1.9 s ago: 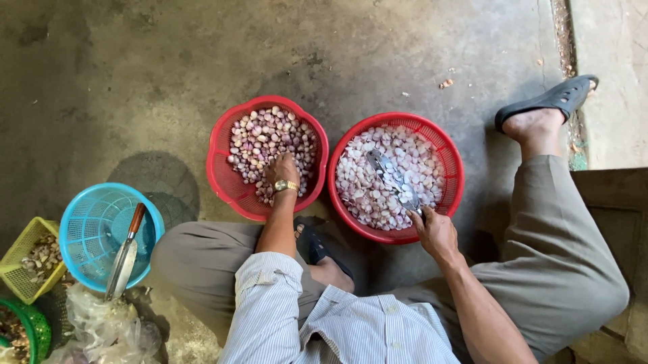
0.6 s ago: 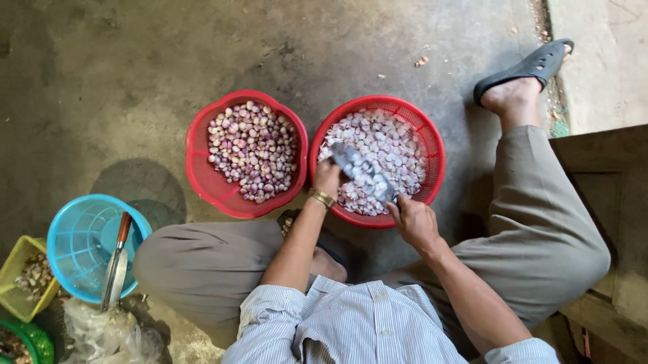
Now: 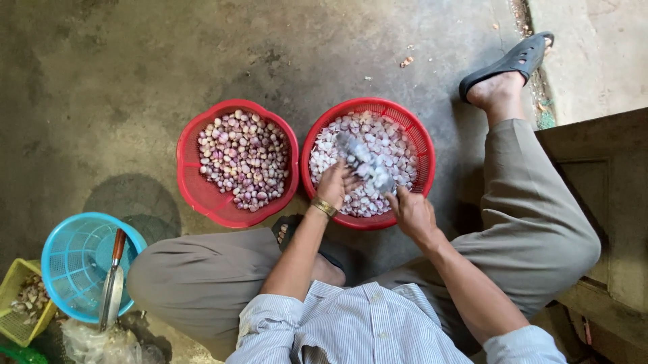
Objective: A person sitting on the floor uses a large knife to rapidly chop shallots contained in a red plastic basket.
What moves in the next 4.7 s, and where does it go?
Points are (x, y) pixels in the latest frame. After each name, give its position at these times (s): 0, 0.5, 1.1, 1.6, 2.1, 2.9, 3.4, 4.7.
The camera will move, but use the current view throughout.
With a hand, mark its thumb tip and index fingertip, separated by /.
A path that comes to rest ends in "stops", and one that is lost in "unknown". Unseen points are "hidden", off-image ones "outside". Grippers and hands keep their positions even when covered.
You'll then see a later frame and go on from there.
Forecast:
wide metal slicing knife: (369, 166) (368, 170) (364, 172) (373, 166) (374, 167) (387, 157) (366, 171) (364, 177)
left hand: (347, 162)/(351, 163) (343, 154)/(349, 166) (343, 157)/(343, 162) (351, 159)/(352, 171) (336, 158)/(339, 166) (349, 154)/(346, 156) (342, 157)/(339, 153) (318, 146)/(341, 145)

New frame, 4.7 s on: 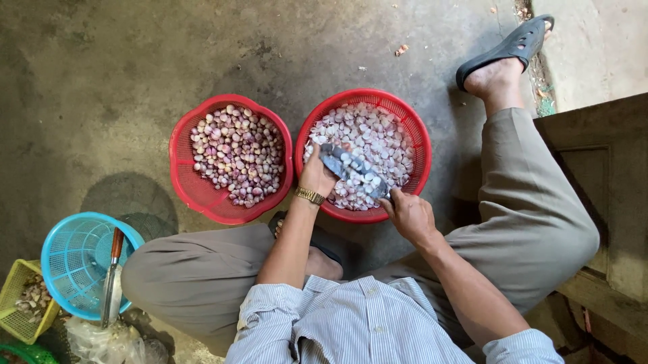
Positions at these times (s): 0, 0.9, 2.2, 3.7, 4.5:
left hand: (310, 142)/(334, 141) (345, 151)/(346, 163) (308, 145)/(304, 140) (332, 147)/(335, 157) (342, 147)/(333, 160)

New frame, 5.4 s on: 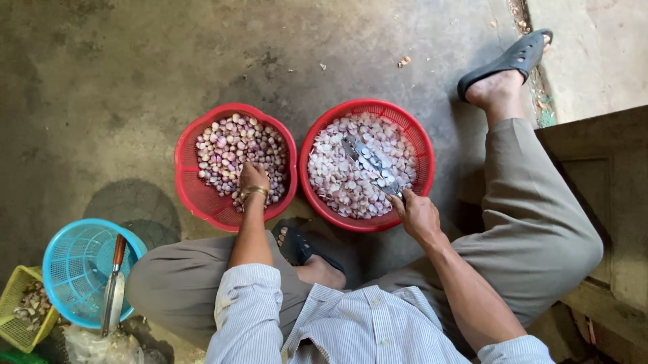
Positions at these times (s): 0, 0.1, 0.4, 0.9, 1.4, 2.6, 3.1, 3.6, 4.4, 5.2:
wide metal slicing knife: (375, 168) (376, 167) (354, 174) (357, 175) (364, 167) (359, 176) (364, 172) (364, 173) (371, 165) (367, 166)
left hand: (264, 168)/(261, 171) (266, 158)/(265, 157) (316, 149)/(318, 146) (335, 165)/(338, 161) (340, 175)/(344, 173) (345, 157)/(344, 165) (346, 160)/(343, 174) (335, 156)/(337, 159) (267, 164)/(262, 162) (343, 171)/(346, 168)
right hand: (390, 198)/(402, 202) (390, 198)/(401, 202) (379, 203)/(390, 203) (378, 203)/(393, 208) (383, 195)/(397, 203) (383, 203)/(396, 208) (385, 201)/(398, 206) (389, 198)/(402, 198) (390, 195)/(402, 197) (383, 198)/(396, 206)

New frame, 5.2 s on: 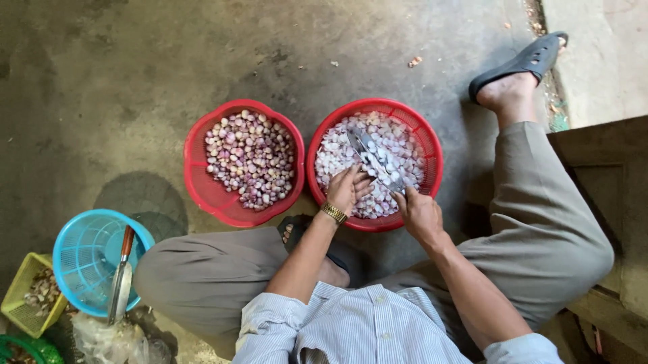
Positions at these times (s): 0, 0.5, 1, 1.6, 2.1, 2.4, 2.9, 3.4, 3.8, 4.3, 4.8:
wide metal slicing knife: (379, 163) (369, 174) (372, 172) (382, 168) (372, 171) (371, 171) (371, 170) (369, 173) (368, 179) (370, 176) (375, 172)
left hand: (354, 166)/(356, 164) (338, 151)/(343, 162) (356, 163)/(353, 173) (249, 130)/(239, 118) (279, 162)/(273, 158) (283, 143)/(288, 146) (346, 162)/(355, 173) (348, 161)/(349, 172) (347, 157)/(345, 164) (349, 159)/(347, 166) (283, 169)/(282, 158)

